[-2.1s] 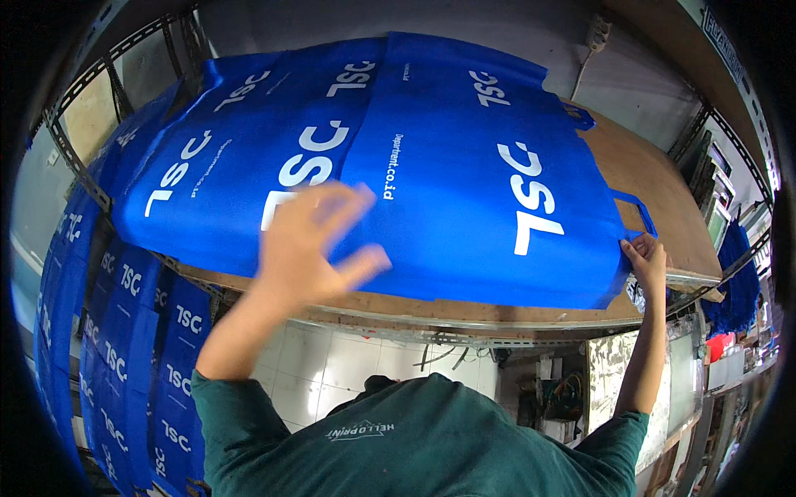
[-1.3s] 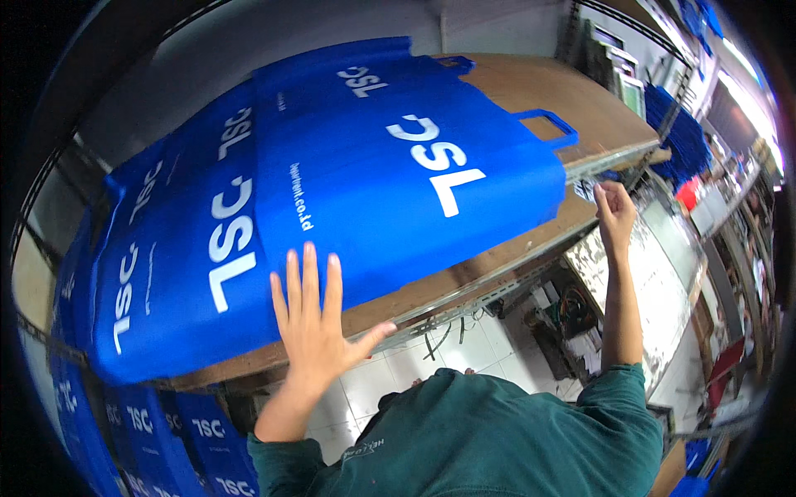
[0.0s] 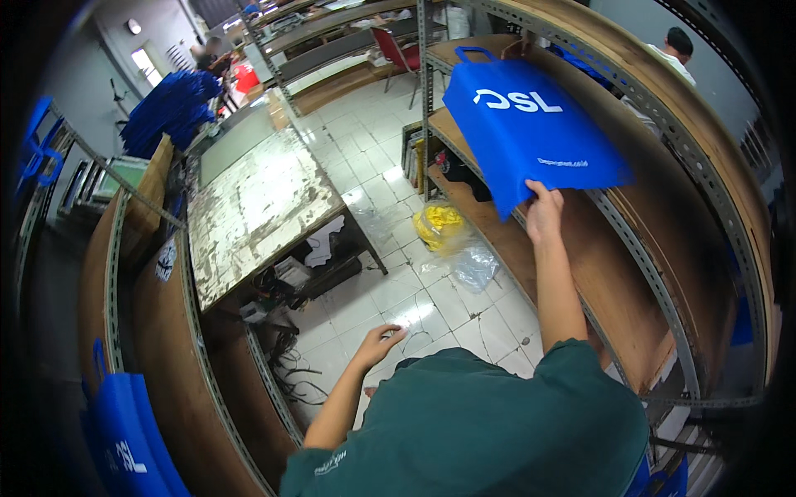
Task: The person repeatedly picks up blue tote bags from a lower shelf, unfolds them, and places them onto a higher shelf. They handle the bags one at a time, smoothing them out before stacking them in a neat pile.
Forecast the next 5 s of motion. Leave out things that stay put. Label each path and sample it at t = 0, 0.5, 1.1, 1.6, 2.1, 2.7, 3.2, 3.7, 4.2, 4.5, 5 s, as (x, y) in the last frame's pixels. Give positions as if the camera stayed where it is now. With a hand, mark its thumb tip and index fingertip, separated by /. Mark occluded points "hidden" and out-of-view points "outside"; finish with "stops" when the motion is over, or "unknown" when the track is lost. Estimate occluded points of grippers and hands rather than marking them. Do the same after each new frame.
blue DSL tote bag: (535, 127) (423, 198) (271, 274) (282, 266) (112, 274) (78, 336) (82, 385) (99, 393) (95, 381) (80, 374) (98, 387)
left hand: (403, 335)/(402, 329) (306, 149)/(306, 144) (197, 403)/(224, 338) (254, 313)/(253, 304) (91, 277)/(88, 266) unknown
right hand: (529, 180)/(533, 171) (384, 258)/(387, 228) (362, 184)/(349, 184) (350, 151)/(343, 153) (243, 119)/(240, 105) (76, 236)/(67, 234) (73, 302)/(66, 301) (83, 314)/(81, 317) (66, 294)/(58, 303) (63, 277)/(50, 280) (82, 314)/(75, 318)

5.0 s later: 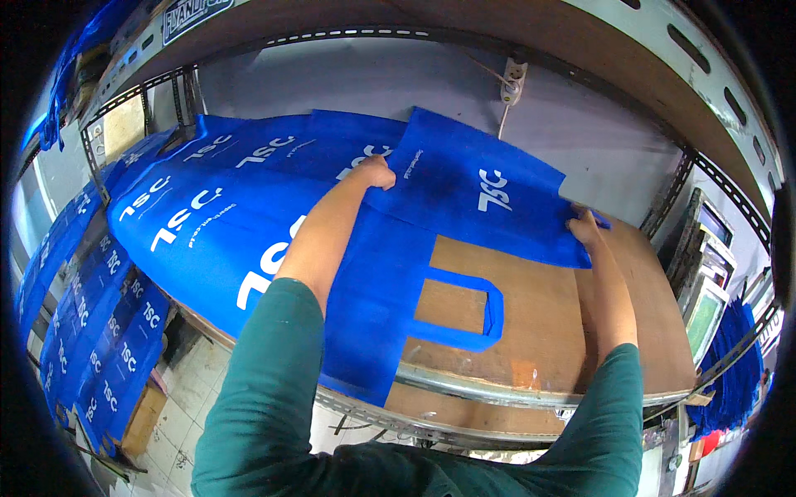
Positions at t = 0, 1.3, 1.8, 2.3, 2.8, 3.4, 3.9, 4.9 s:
left hand: (383, 189)/(378, 175) (244, 354)/(247, 309) (200, 464)/(234, 442) (301, 437)/(307, 431) (345, 455)/(352, 450) (270, 486)/(276, 472) (240, 484)/(242, 472) (260, 490)/(267, 479)
right hand: (567, 223)/(567, 202) (537, 259)/(549, 239) (561, 302)/(595, 260) unknown

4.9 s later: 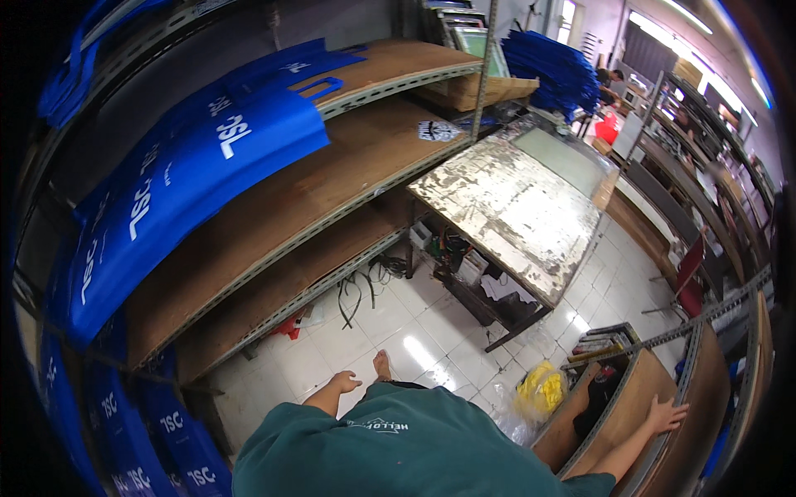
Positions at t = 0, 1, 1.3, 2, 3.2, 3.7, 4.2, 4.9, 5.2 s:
left hand: (363, 384)/(355, 376) (398, 344)/(396, 336) (406, 350)/(405, 342) (388, 360)/(385, 353) (378, 376)/(371, 368) (377, 375)/(370, 367) (374, 370)/(370, 362) (386, 364)/(383, 357) (373, 365)/(367, 361)
right hand: (659, 399)/(675, 399) (629, 482)/(659, 478) (625, 487)/(658, 483) (670, 457)/(679, 465) (676, 448)/(686, 460) (675, 447)/(681, 464) (671, 451)/(677, 469) (672, 451)/(680, 462) unknown

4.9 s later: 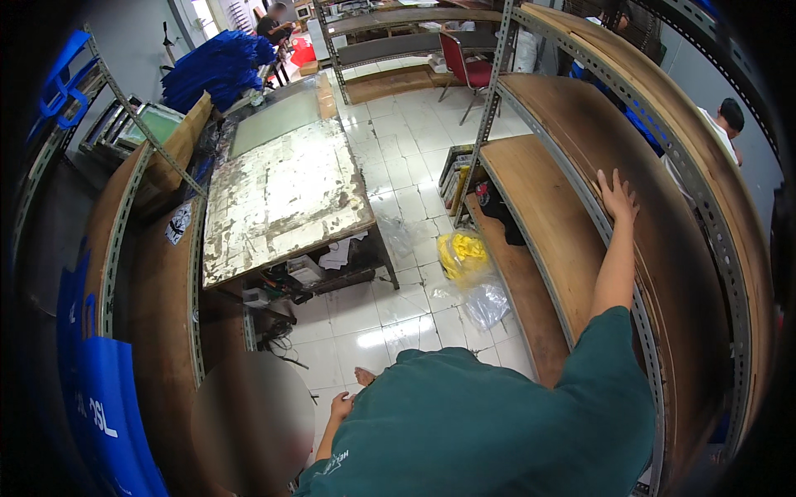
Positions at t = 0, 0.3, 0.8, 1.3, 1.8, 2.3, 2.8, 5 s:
blue DSL tote bag: hidden hidden hidden hidden hidden (656, 172) (629, 167) (108, 243)
left hand: (354, 395)/(349, 393) (353, 405)/(348, 407) (348, 398)/(342, 400) (353, 396)/(347, 398) (347, 398)/(338, 395) (349, 397)/(338, 396) (350, 388)/(339, 385) (191, 341)/(184, 324)

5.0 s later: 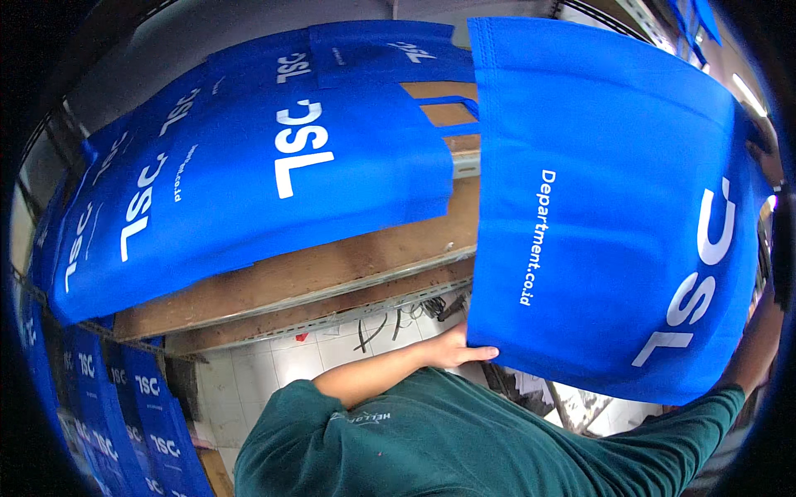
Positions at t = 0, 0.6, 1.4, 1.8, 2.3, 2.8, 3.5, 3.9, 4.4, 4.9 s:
blue DSL tote bag: (616, 224) (432, 123) (409, 143) (407, 148) (407, 143) (407, 145) (438, 126) stops
left hand: (489, 351)/(499, 323) (377, 221)/(346, 193) (351, 218)/(332, 199) (356, 223)/(337, 204) (355, 229)/(337, 211) (351, 251)/(312, 236) (321, 396)/(315, 389) (374, 348)/(374, 338) (510, 452)/(518, 443) (546, 491)/(537, 490)
right hand: (712, 100)/(695, 66) (478, 46)/(455, 32) (446, 72)/(432, 61) (446, 73)/(433, 68) (450, 72)/(436, 70) (460, 49)/(455, 39) (664, 348)/(664, 342) outside unknown

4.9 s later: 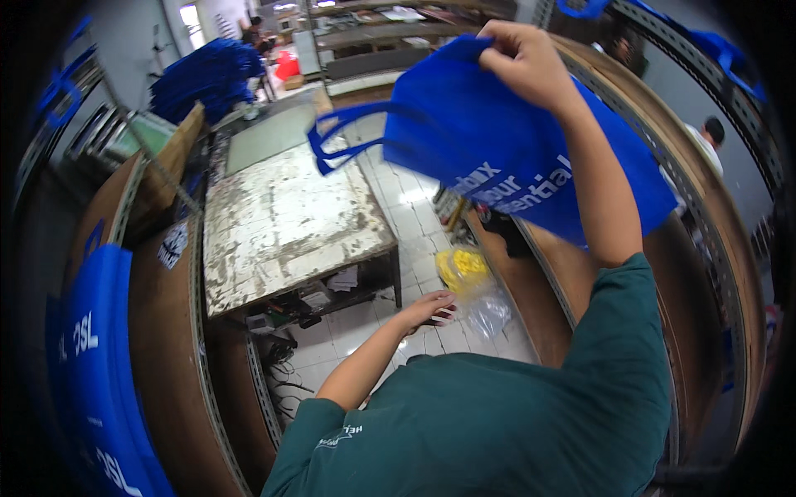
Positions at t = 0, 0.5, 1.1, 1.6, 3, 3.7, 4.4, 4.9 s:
blue DSL tote bag: (516, 149) (387, 47) (328, 253) (244, 337) (54, 253) (64, 260) (63, 273) (63, 273)
left hand: (448, 295)/(452, 296) (338, 219)/(393, 207) (241, 246)/(249, 200) (167, 321)/(172, 280) (61, 322)/(52, 322) (57, 324)/(51, 334) (106, 345)/(90, 336) (215, 460)/(182, 447)
right hand: (488, 51)/(481, 47) outside (501, 236)/(477, 225) (390, 245)/(372, 222) (82, 187)/(83, 180) (89, 222)/(91, 208) (60, 204)/(56, 198) (61, 193)/(55, 183)

